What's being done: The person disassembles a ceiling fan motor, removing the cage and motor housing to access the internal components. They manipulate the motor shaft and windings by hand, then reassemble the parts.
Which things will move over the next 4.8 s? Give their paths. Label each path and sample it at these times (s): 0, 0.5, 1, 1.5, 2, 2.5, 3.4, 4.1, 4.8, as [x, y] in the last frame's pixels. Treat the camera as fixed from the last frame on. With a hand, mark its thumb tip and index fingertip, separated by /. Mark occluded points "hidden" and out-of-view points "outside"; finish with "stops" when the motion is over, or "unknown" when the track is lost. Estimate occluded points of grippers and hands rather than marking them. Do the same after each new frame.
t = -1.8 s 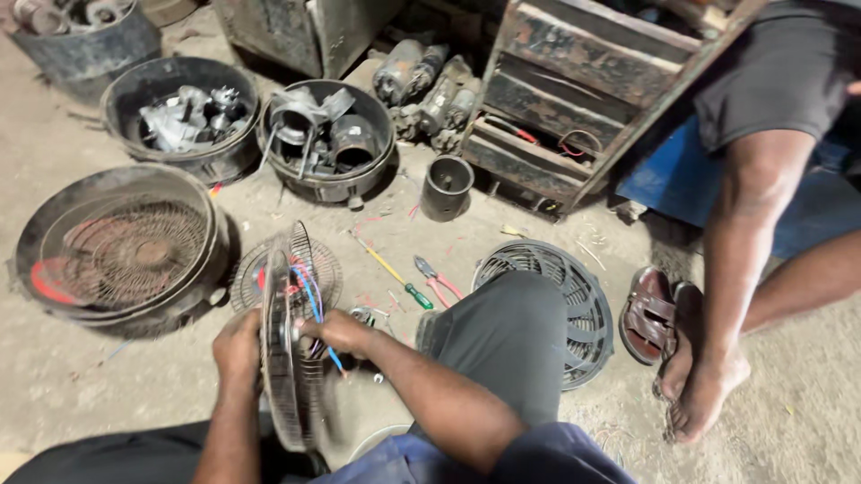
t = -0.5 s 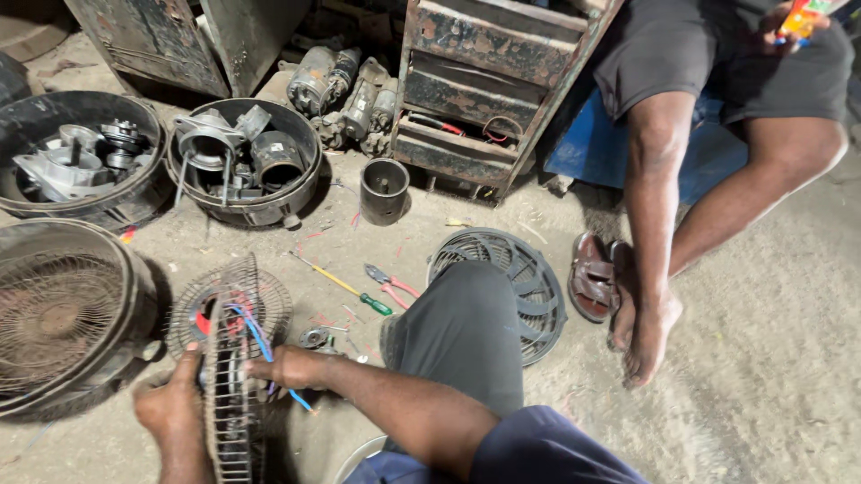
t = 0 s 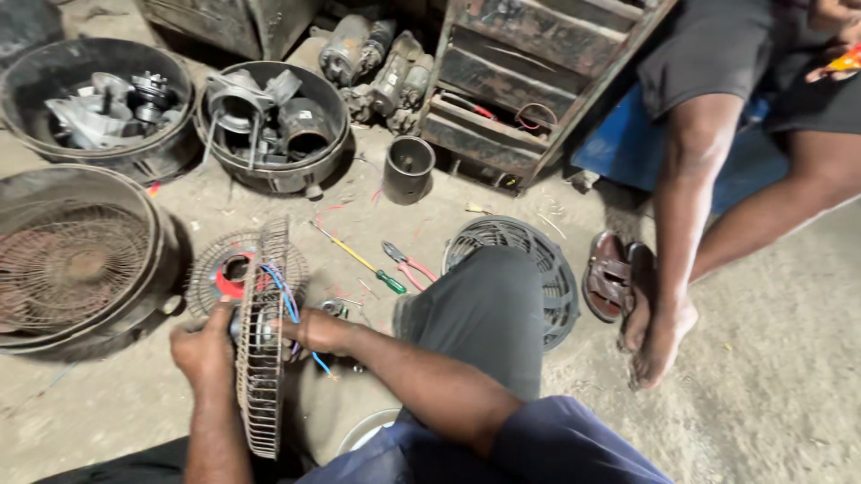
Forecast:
large wire fan cage with motor housing: [262, 333] [262, 317] [256, 328] [259, 322] [262, 321] [261, 321] [264, 322] [272, 314] [248, 313]
left hand: [224, 295]/[207, 317] [232, 290]/[222, 316] [223, 295]/[212, 321] [226, 296]/[217, 319] [231, 297]/[214, 322] [231, 297]/[215, 322] [230, 297]/[212, 321] [236, 290]/[215, 309] [223, 282]/[209, 298]

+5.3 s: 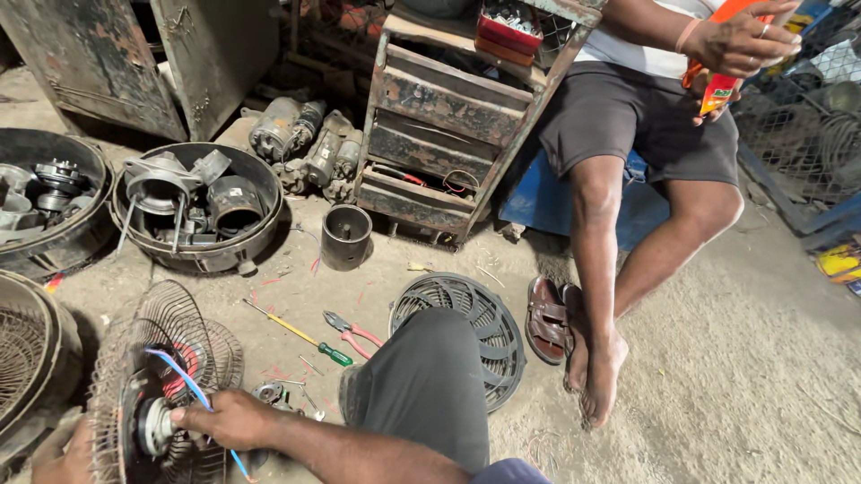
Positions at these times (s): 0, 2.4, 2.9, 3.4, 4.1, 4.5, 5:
large wire fan cage with motor housing: [141, 410] hidden hidden [30, 415] outside outside outside
motor armature with end cap and wires: [156, 425] [182, 360] [199, 337] [212, 333] [259, 304] [260, 313] [224, 310]
right hand: [165, 414]/[190, 444] [222, 342]/[214, 363] [233, 326]/[224, 348] [236, 311]/[226, 333] [286, 295]/[270, 313] [287, 307]/[272, 320] [266, 311]/[262, 338]

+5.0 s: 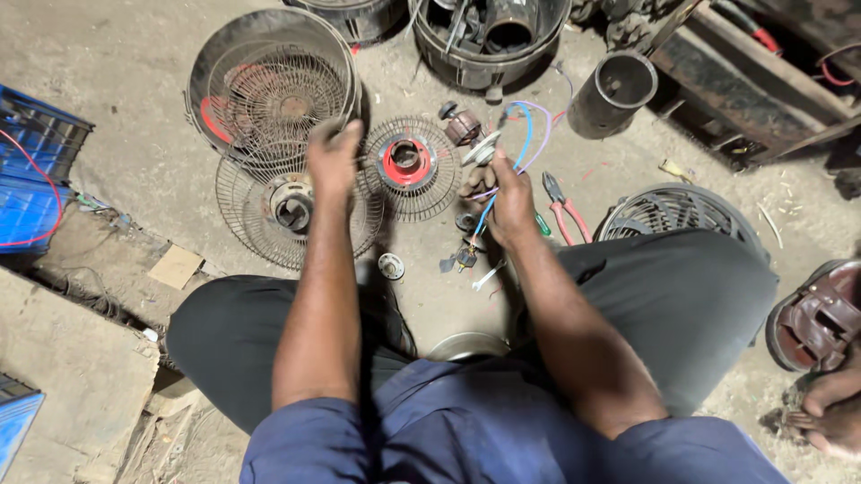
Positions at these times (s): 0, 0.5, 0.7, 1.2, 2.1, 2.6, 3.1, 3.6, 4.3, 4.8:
motor armature with end cap and wires: [470, 134] [437, 143] [435, 144] [428, 157] [437, 145] [437, 137] [464, 137] [483, 128] [476, 140] [472, 142]
left hand: [356, 124]/[336, 114] [439, 154]/[435, 120] [437, 154]/[430, 116] [424, 128]/[421, 133] [442, 121]/[424, 122] [441, 102]/[431, 111] [475, 143]/[458, 114] [462, 125]/[455, 95] [463, 145]/[447, 77] [456, 168]/[461, 111]
right hand: [503, 152]/[490, 177] [497, 139]/[471, 160] [505, 156]/[496, 167] [466, 262]/[479, 228] [472, 375]/[410, 318] [483, 314]/[451, 190] [483, 211]/[504, 95] [487, 185]/[523, 105] [485, 190]/[520, 116] [482, 191]/[505, 117]

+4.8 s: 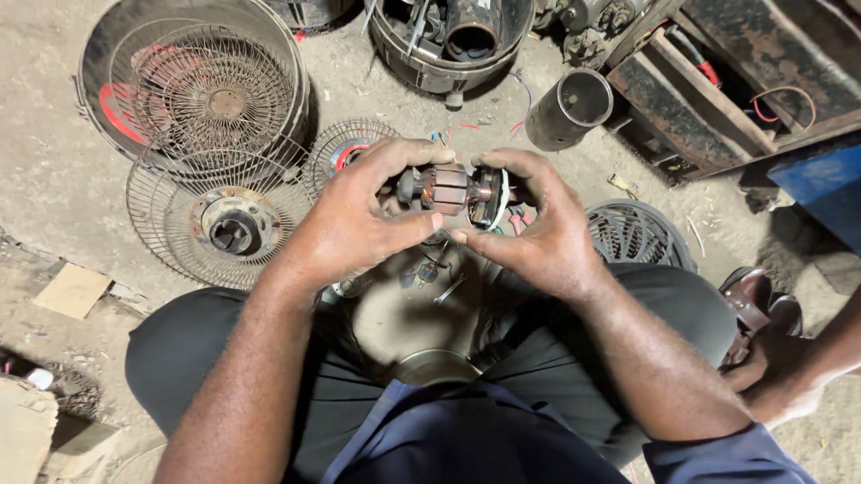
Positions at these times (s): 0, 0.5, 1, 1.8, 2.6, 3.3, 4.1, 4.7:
motor armature with end cap and wires: [455, 190] [455, 185] [452, 192] [475, 202] [495, 217] [487, 179] [484, 192] [461, 191]
left hand: [440, 222]/[445, 158] [435, 217]/[436, 152] [429, 175]/[430, 163] [479, 234]/[473, 147] [494, 258]/[504, 170] [499, 228]/[468, 148] [511, 233]/[465, 157] [448, 218]/[448, 153]
right hand: [463, 238]/[489, 162] [465, 235]/[492, 152] [464, 237]/[482, 155] [465, 230]/[478, 162] [469, 231]/[508, 170] [502, 217]/[492, 144] [502, 175]/[490, 145] [483, 218]/[496, 172]

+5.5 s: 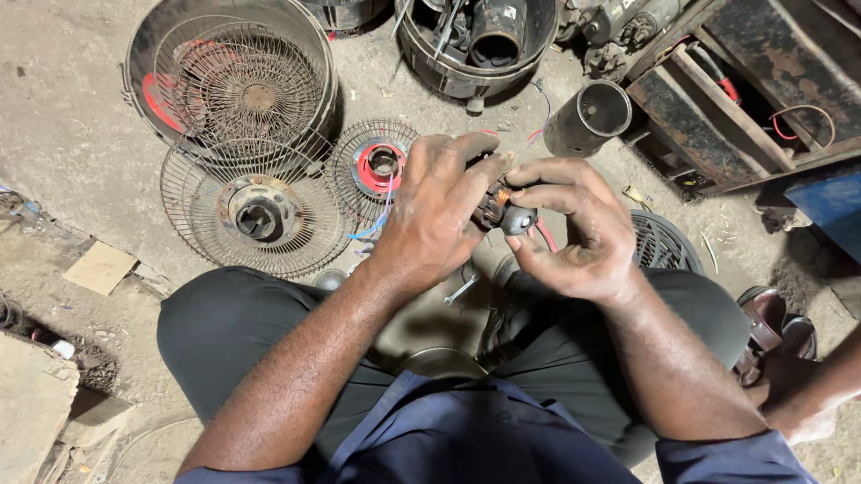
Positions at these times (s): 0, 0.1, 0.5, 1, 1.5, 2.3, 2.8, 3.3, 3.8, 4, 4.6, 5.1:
motor armature with end cap and wires: [495, 206] [498, 205] [493, 198] [471, 190] [478, 194] [486, 187] [467, 183] [481, 196] [468, 190] [470, 189] [454, 174] [471, 182]
left hand: [476, 221]/[503, 153] [478, 221]/[502, 156] [483, 207]/[480, 167] [502, 214]/[450, 170] [472, 201]/[457, 161] [499, 214]/[472, 146] [477, 212]/[450, 161] [503, 222]/[467, 168] [491, 216]/[455, 161] [491, 216]/[455, 162] [491, 199]/[441, 156] [507, 204]/[455, 152]
right hand: [512, 233]/[524, 194] [518, 232]/[529, 192] [490, 210]/[507, 175] [502, 191]/[505, 170] [465, 227]/[503, 178] [494, 212]/[516, 145] [481, 219]/[487, 188] [510, 206]/[518, 174] [495, 235]/[504, 201] [489, 233]/[501, 196] [826, 50]/outside [666, 89]/[675, 28]

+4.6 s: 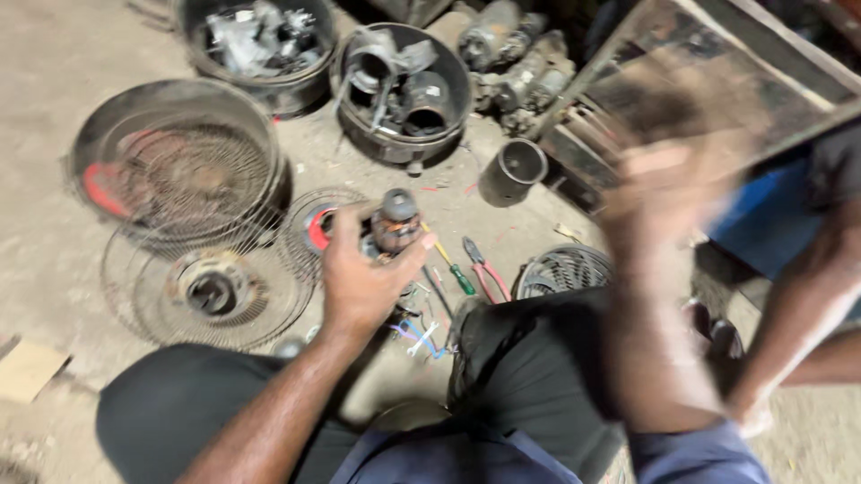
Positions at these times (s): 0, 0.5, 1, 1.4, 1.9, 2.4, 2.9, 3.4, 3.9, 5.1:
motor armature with end cap and wires: [394, 225] [408, 230] [426, 240] [421, 250] [421, 246] [428, 255] [428, 261] [428, 261] [403, 271] [397, 257]
left hand: [428, 243]/[381, 211] [441, 245]/[391, 206] [453, 264]/[414, 220] [451, 269]/[413, 225] [448, 270]/[408, 235] [449, 282]/[430, 246] [440, 291]/[434, 253] [446, 296]/[426, 252] [420, 305]/[400, 261] [406, 278]/[389, 234]
right hand: [620, 111]/[691, 23] [531, 143]/[529, 102] [462, 227]/[449, 206] [461, 249]/[445, 224] [452, 245]/[435, 215] [458, 240]/[436, 222] [460, 259]/[440, 222] [448, 279]/[432, 232] [427, 283]/[421, 253] [413, 273]/[410, 247]

